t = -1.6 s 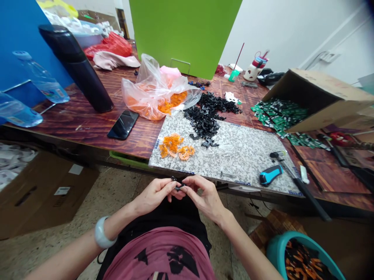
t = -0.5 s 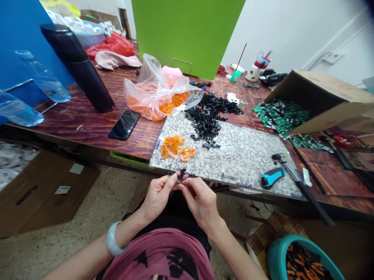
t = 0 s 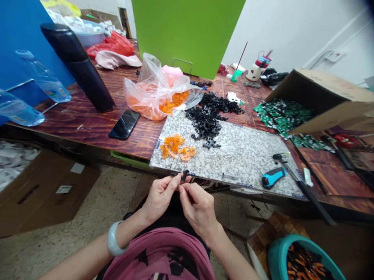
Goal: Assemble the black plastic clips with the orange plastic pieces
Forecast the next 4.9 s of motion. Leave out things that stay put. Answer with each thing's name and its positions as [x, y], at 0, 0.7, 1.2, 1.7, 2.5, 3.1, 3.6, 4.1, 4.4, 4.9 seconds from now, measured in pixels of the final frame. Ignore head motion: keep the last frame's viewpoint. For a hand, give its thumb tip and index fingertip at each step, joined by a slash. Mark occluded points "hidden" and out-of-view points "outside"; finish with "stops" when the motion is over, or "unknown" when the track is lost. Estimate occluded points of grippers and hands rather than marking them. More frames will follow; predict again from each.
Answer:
black plastic clip: [185, 175] [185, 178] [182, 180] [178, 187] [179, 198] [176, 196] [178, 181] [185, 186] [185, 182] [177, 178]
left hand: [181, 177]/[189, 180] [181, 179]/[185, 185] [179, 178]/[184, 187] [181, 189]/[181, 201] [178, 193]/[180, 203] [176, 189]/[177, 200] [180, 186]/[188, 190] [182, 190]/[183, 204] [184, 183]/[181, 199] [174, 171]/[176, 187]
right hand: [184, 189]/[178, 193] [182, 189]/[178, 198] [182, 186]/[182, 195] [182, 190]/[187, 199] [180, 205]/[184, 195] [180, 197]/[179, 197] [188, 188]/[187, 191] [189, 189]/[188, 193] [189, 184]/[186, 191] [193, 155]/[192, 151]

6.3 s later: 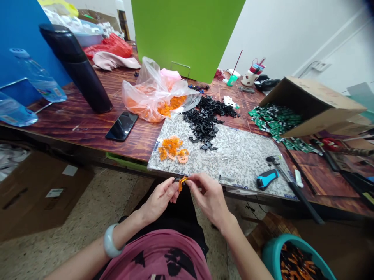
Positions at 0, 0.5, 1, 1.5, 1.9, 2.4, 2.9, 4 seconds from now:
black plastic clip: [178, 180] [179, 184] [179, 184] [178, 183] [179, 184] [183, 186] [183, 192] [182, 192]
orange plastic piece: [183, 181] [181, 183] [182, 183] [181, 183] [181, 185] [184, 188] [183, 195] [182, 194]
left hand: [178, 183]/[179, 194] [180, 188]/[179, 198] [179, 188]/[179, 198] [180, 188]/[179, 199] [179, 189]/[178, 200] [180, 191]/[178, 203] [181, 197]/[180, 209] [180, 198]/[177, 210]
right hand: [191, 181]/[188, 181] [188, 187]/[186, 188] [189, 188]/[186, 189] [188, 187]/[186, 189] [188, 189]/[186, 190] [186, 192]/[183, 183] [187, 197]/[182, 192] [185, 199]/[184, 195]

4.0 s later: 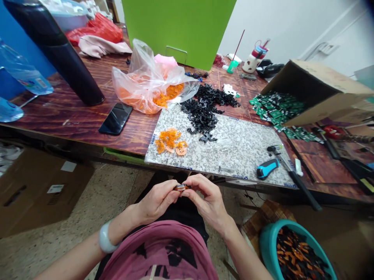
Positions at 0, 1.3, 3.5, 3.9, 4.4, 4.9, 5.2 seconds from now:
black plastic clip: hidden hidden hidden hidden [199, 136] [191, 159] [191, 174]
left hand: [178, 192]/[175, 204] [158, 194]/[160, 194] unknown
right hand: [184, 193]/[182, 189] [277, 236]/[280, 230] [211, 214]/[210, 215] [207, 139]/[204, 140] [198, 137]/[200, 138] [203, 151]/[195, 161] [198, 170]/[191, 177]

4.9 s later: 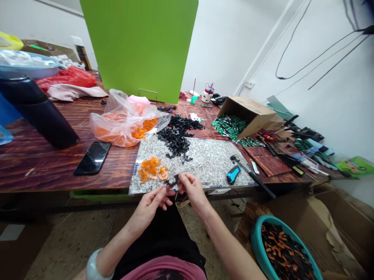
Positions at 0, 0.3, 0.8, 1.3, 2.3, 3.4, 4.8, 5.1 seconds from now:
black plastic clip: [173, 181] [175, 195] [172, 192] [172, 195] [166, 185] [165, 187] [163, 198] [164, 200]
left hand: [167, 190]/[173, 189] [171, 195]/[175, 198] [166, 192]/[169, 194] [170, 191]/[170, 195] [160, 187]/[167, 185] [161, 190]/[166, 187] [162, 197]/[162, 209] [163, 196]/[164, 207]
right hand: [181, 173]/[177, 182] [180, 189]/[176, 198] [187, 180]/[182, 184] [200, 160]/[198, 160] [167, 194]/[164, 195] [165, 198]/[162, 198] [166, 200]/[168, 201] [168, 203]/[168, 201]

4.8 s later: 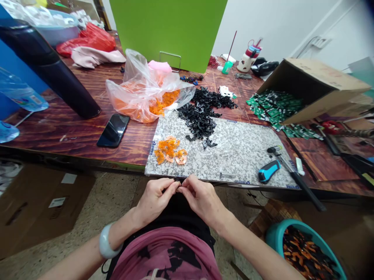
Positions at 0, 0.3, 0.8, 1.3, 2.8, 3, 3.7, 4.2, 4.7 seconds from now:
black plastic clip: [179, 185] [180, 188] [181, 193] stops
left hand: [177, 184]/[176, 196] [178, 184]/[179, 195] [180, 193]/[173, 207] [179, 187]/[181, 195] [179, 196]/[175, 208] [180, 197]/[172, 211] [180, 193]/[180, 201] [183, 196]/[185, 201] [183, 192]/[185, 196]
right hand: [182, 188]/[184, 190] [184, 192]/[184, 190] [185, 198]/[184, 199] [183, 196]/[182, 194] [179, 202]/[187, 200] [179, 204]/[187, 203] [179, 201]/[183, 196] [188, 185]/[181, 184] [188, 191]/[184, 191]

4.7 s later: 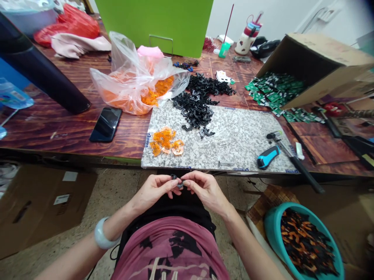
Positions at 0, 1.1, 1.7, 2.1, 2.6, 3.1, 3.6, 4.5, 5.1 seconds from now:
black plastic clip: [178, 183] [179, 170] [182, 170] [179, 173] [178, 177] [174, 187] [179, 182] [175, 182] [176, 178]
left hand: [179, 183]/[182, 187] [177, 172]/[182, 175] [178, 173]/[184, 173] [176, 173]/[181, 177] [175, 179]/[177, 187] [175, 187]/[172, 201] [176, 179]/[179, 184] [175, 178]/[180, 183] [176, 178]/[180, 180]
right hand: [184, 182]/[181, 182] [182, 180]/[179, 180] [182, 181]/[177, 186] [180, 180]/[179, 186] [179, 181]/[183, 189] [178, 191]/[188, 193] [178, 188]/[180, 181] [180, 182]/[181, 178] [179, 177]/[179, 182]

